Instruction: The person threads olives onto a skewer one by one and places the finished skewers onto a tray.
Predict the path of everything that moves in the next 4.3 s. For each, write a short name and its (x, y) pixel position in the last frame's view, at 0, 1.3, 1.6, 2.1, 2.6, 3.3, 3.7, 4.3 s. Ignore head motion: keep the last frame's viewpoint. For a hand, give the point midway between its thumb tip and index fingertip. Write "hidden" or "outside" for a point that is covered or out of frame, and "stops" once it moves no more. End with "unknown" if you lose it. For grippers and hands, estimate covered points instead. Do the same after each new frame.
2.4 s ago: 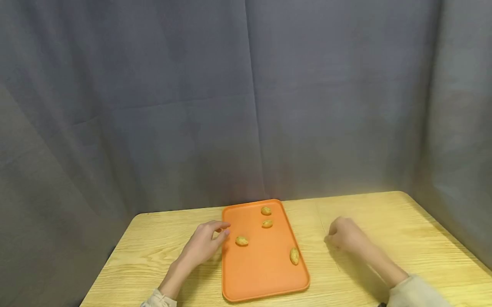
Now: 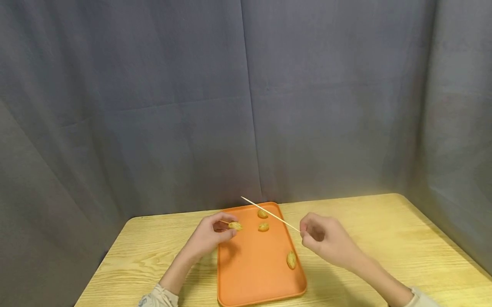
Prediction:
thin wooden skewer: (272, 214) (262, 225) (262, 227) (261, 230) (261, 230) (260, 230) (252, 218) (252, 213)
green olive: (234, 226) (227, 206) (227, 208) (231, 210) (235, 213) (248, 222) (228, 208) (228, 206)
left hand: (239, 222) (227, 202) (229, 203) (232, 205) (237, 209) (246, 219) (229, 206) (228, 205)
right hand: (301, 232) (292, 242) (292, 243) (292, 246) (289, 246) (285, 246) (288, 234) (296, 226)

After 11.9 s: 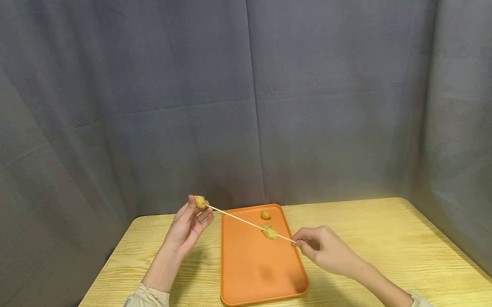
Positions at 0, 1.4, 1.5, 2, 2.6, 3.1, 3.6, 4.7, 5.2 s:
thin wooden skewer: (250, 223) (248, 227) (248, 227) (246, 226) (248, 227) (247, 227) (247, 227) (250, 221) (266, 205)
green olive: (270, 234) (267, 238) (266, 239) (265, 240) (265, 240) (264, 239) (264, 239) (266, 233) (280, 218)
green olive: (200, 202) (211, 206) (212, 207) (219, 211) (225, 215) (232, 218) (240, 224) (248, 222) (264, 206)
left hand: (201, 197) (215, 204) (217, 204) (224, 207) (232, 212) (238, 215) (246, 219) (249, 220) (258, 225)
right hand: (291, 241) (286, 243) (285, 243) (284, 245) (284, 244) (283, 244) (282, 246) (285, 239) (297, 226)

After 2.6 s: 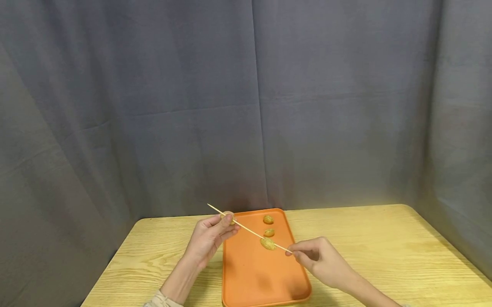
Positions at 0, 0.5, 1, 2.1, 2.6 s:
thin wooden skewer: (251, 230) (250, 230) (250, 231) (254, 225) (269, 209)
green olive: (268, 244) (267, 243) (267, 243) (269, 237) (283, 222)
green olive: (228, 218) (236, 222) (243, 227) (251, 226) (267, 210)
left hand: (235, 215) (241, 218) (249, 223) (252, 224) (261, 229)
right hand: (287, 248) (286, 249) (285, 250) (288, 244) (300, 230)

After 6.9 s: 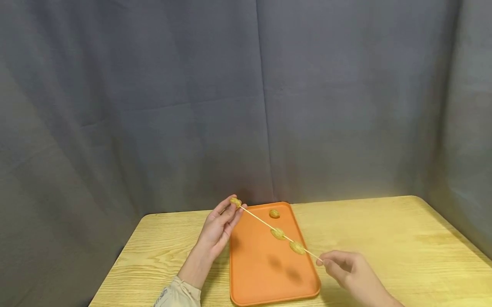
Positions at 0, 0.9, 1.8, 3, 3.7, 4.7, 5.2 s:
green olive: (236, 202) (240, 205) (244, 208) (253, 214) (258, 220) (265, 226) (264, 222)
left hand: (237, 199) (242, 201) (248, 205) (256, 213) (262, 218) (268, 223) (262, 217)

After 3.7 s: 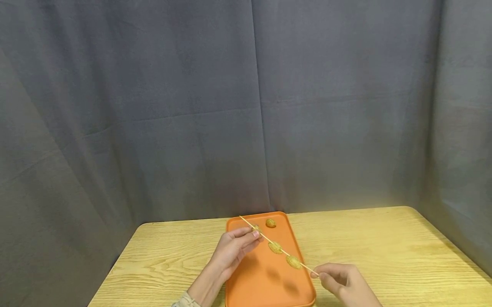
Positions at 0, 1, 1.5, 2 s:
thin wooden skewer: (279, 247) (279, 248) (280, 242) (293, 223)
green olive: (294, 262) (293, 262) (294, 254) (307, 236)
green olive: (275, 247) (275, 248) (276, 242) (289, 222)
green olive: (255, 229) (262, 236) (261, 231) (275, 210)
right hand: (312, 266) (310, 268) (313, 261) (326, 244)

